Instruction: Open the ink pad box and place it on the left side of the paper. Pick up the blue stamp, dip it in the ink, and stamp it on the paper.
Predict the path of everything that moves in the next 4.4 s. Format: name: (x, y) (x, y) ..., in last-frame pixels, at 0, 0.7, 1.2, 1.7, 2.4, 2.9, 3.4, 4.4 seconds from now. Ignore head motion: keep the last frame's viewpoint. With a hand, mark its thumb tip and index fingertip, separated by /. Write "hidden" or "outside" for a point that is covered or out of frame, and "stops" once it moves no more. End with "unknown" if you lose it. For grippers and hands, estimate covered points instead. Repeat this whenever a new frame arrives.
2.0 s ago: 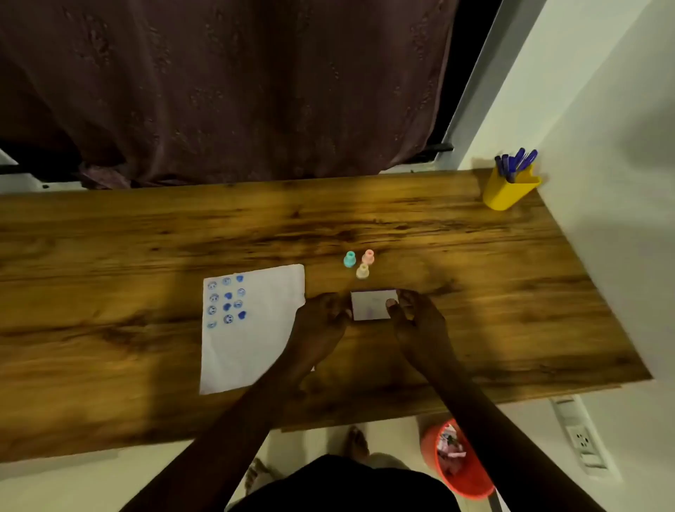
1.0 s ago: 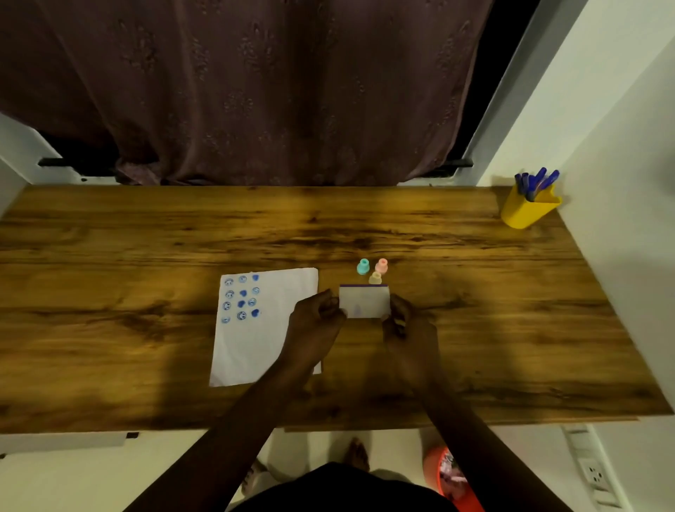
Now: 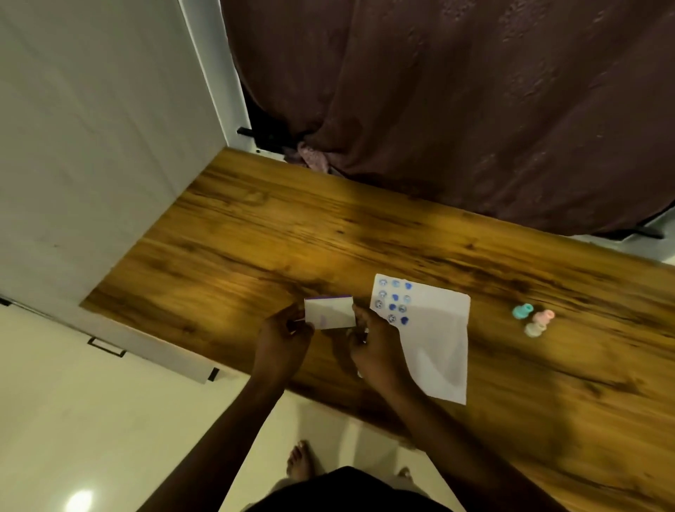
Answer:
left hand: (310, 325)/(308, 304) (303, 334)/(295, 309) (313, 337)/(317, 312) (317, 327)/(321, 306) (312, 285)/(319, 282) (310, 288)/(315, 272) (313, 283)/(316, 268) (485, 330)/(487, 317)
right hand: (345, 332)/(352, 303) (335, 334)/(342, 309) (342, 335)/(347, 312) (344, 330)/(352, 307) (346, 322)/(351, 308) (345, 326)/(344, 308) (348, 322)/(349, 309) (528, 314)/(527, 297)

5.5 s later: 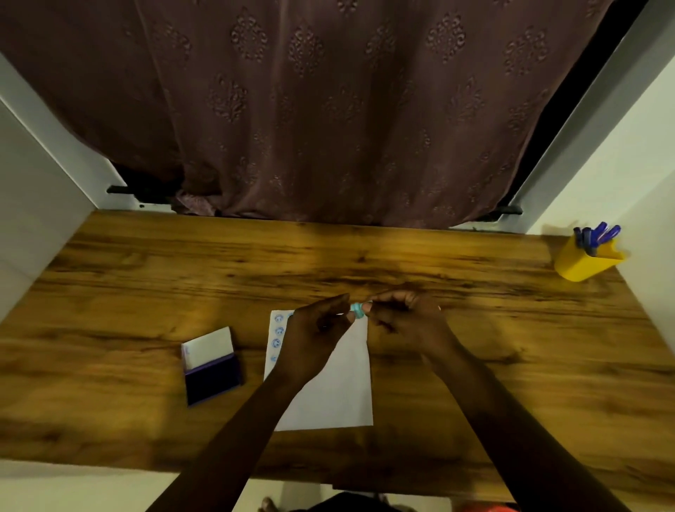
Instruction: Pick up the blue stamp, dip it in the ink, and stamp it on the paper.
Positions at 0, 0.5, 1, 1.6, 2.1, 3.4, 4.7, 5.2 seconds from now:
blue stamp: (359, 310) (326, 321) (276, 333) (203, 372) (204, 380) (260, 363) (270, 366) (272, 368)
blue stamp cap: (352, 310) (320, 321) (229, 331) (155, 366) (152, 371) (180, 366) (191, 360) (204, 359)
left hand: (350, 315)/(347, 293) (314, 325)/(316, 307) (229, 339)/(224, 320) (160, 372)/(157, 360) (157, 377)/(150, 361) (182, 374)/(175, 359) (192, 369)/(188, 353) (203, 368)/(202, 352)
right hand: (367, 308)/(369, 299) (333, 324)/(330, 310) (278, 335)/(280, 323) (202, 373)/(198, 361) (205, 379)/(203, 362) (255, 371)/(262, 352) (264, 374)/(272, 354) (264, 373)/(274, 354)

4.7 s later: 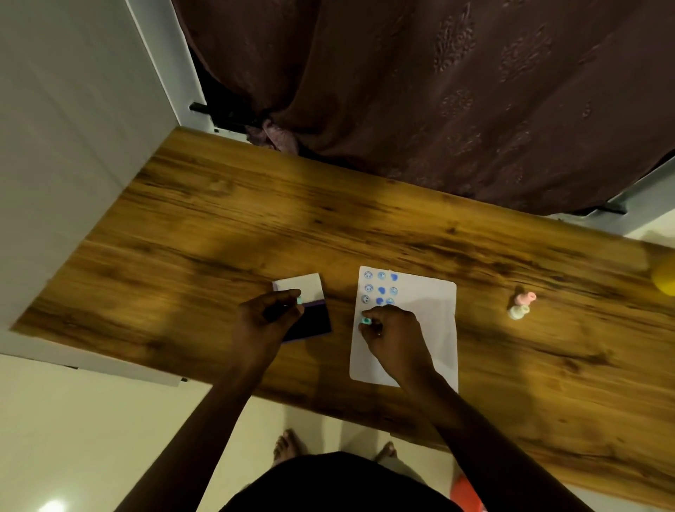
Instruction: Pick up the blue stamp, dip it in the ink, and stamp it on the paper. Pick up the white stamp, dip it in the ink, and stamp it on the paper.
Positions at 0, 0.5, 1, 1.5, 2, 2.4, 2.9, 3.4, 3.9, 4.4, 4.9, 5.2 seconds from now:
blue stamp: (366, 321) (366, 323) (391, 298) (423, 342) (462, 359) (487, 369) (554, 361) stops
white stamp: (518, 311) (518, 311) (518, 311) (518, 311) (518, 311) (518, 311) (518, 311) (518, 311) (520, 311) (488, 307) (438, 328) (412, 330)
blue stamp cap: (298, 301) (309, 302) (313, 305) (397, 348) (454, 359) (482, 369) hidden hidden hidden hidden hidden hidden
white stamp cap: hidden hidden hidden hidden hidden hidden hidden hidden hidden (492, 309) (441, 330) (413, 332)
left hand: (299, 309)/(297, 293) (309, 310)/(306, 295) (313, 314)/(311, 299) (395, 341)/(393, 322) (448, 349)/(452, 325) (480, 357)/(487, 350) (483, 349)/(494, 348) (490, 347)/(503, 346) (474, 341)/(476, 335) (454, 329)/(459, 311) (434, 334)/(440, 305) (410, 336)/(402, 301)
right hand: (359, 327)/(365, 309) (358, 326)/(366, 309) (385, 303)/(394, 294) (424, 346)/(426, 330) (460, 363)/(458, 344) (492, 361)/(485, 359) (549, 361)/(552, 361) (554, 367)/(552, 358) (528, 312)/(527, 298) (503, 309)/(506, 299) (455, 331)/(449, 318) (427, 331)/(423, 317)

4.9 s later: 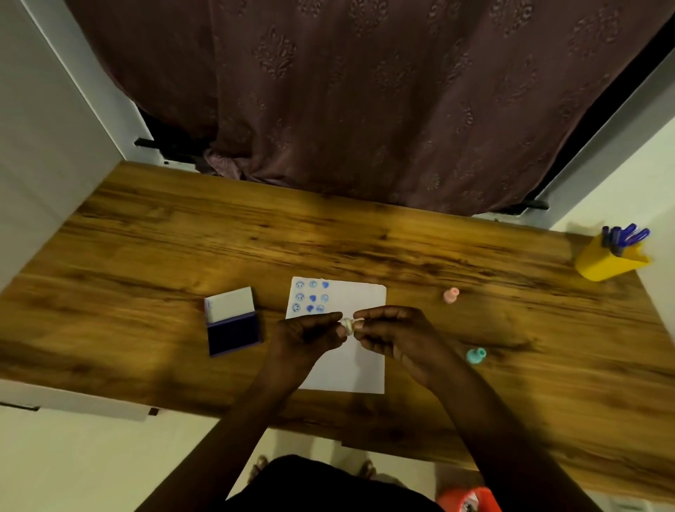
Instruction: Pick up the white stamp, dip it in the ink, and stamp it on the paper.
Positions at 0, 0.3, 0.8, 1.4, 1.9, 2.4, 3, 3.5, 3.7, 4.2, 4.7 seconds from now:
white stamp: (350, 326) (325, 331) (270, 316) (234, 334) (232, 331) (308, 328) (307, 331) (319, 318) (335, 326) (371, 356) (404, 363)
white stamp cap: (345, 326) (319, 331) (232, 325) (178, 330) (186, 330) (213, 333) (221, 331) (244, 327) (278, 332) (361, 355) (396, 362)
left hand: (340, 332)/(339, 302) (316, 335)/(310, 303) (227, 329)/(233, 317) (174, 335)/(178, 325) (183, 335)/(189, 324) (210, 340)/(213, 326) (218, 341)/(220, 326) (243, 335)/(241, 318) (278, 340)/(279, 328) (358, 348)/(362, 336) (395, 354)/(401, 343)
right hand: (357, 326)/(354, 315) (330, 328)/(330, 316) (268, 320)/(272, 306) (231, 333)/(230, 319) (230, 331)/(229, 312) (302, 334)/(310, 318) (300, 338)/(309, 318) (317, 319)/(330, 307) (336, 326)/(345, 316) (373, 358)/(375, 343) (408, 365)/(407, 352)

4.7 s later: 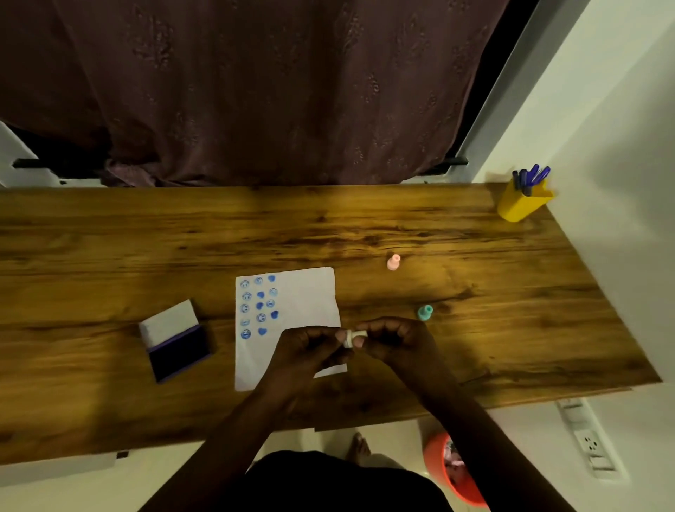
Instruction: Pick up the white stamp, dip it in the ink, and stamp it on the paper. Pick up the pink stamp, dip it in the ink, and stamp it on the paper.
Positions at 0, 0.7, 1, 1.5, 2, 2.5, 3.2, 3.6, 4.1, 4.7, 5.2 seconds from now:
white stamp: (353, 338) (409, 330) (437, 331) (440, 322) stops
pink stamp: (393, 262) (393, 262) (393, 262) (393, 262) (393, 262) (394, 263) (351, 273) (308, 306) (273, 308) (194, 337) (176, 351)
white stamp cap: (347, 339) (403, 331) hidden hidden hidden hidden hidden hidden hidden hidden hidden
pink stamp cap: hidden hidden hidden hidden hidden hidden (346, 275) (301, 308) (253, 315) (129, 350) (99, 369)
left hand: (343, 332)/(348, 320) (350, 328)/(357, 328) (348, 329)/(354, 328) (350, 326)/(356, 325) (348, 319)/(354, 318) (336, 319)/(336, 315) (323, 305)/(316, 285) (302, 317)/(295, 294) (255, 322)/(253, 306) (127, 356)/(135, 345) (101, 374)/(105, 364)
right hand: (358, 339)/(356, 327) (407, 329)/(417, 329) (440, 327)/(441, 330) (440, 321)/(439, 315) (423, 299)/(432, 282) (396, 262)/(400, 251) (357, 272)/(356, 262) (315, 303)/(311, 293) (275, 311)/(273, 295) (177, 341)/(183, 331) (159, 352)/(162, 341)

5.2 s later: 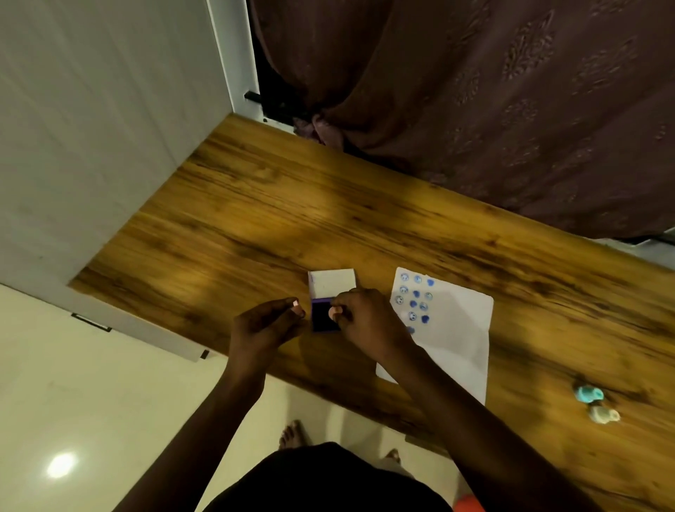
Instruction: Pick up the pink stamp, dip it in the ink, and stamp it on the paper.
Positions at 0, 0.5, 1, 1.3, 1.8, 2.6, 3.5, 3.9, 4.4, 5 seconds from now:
pink stamp: (335, 312) (335, 313) (359, 310) (447, 329) (591, 405) (473, 342) (436, 333) (485, 335) (548, 385) (577, 408)
pink stamp cap: (295, 304) (300, 303) (323, 303) (381, 311) (461, 338) (413, 311) (407, 312) (428, 324) (516, 374) (546, 397)
left hand: (297, 310)/(299, 301) (300, 308)/(303, 301) (325, 310)/(326, 300) (383, 320)/(379, 308) (464, 345)/(456, 325) (415, 311)/(415, 307) (407, 314)/(408, 308) (429, 331)/(430, 321) (516, 379)/(523, 361) (543, 399)/(547, 384)
right hand: (332, 309)/(332, 300) (334, 311)/(333, 300) (353, 304)/(354, 296) (437, 328)/(444, 316) (576, 402)/(577, 398) (462, 340)/(461, 325) (427, 339)/(428, 320) (470, 333)/(474, 320) (533, 382)/(533, 367) (564, 403)/(561, 393)

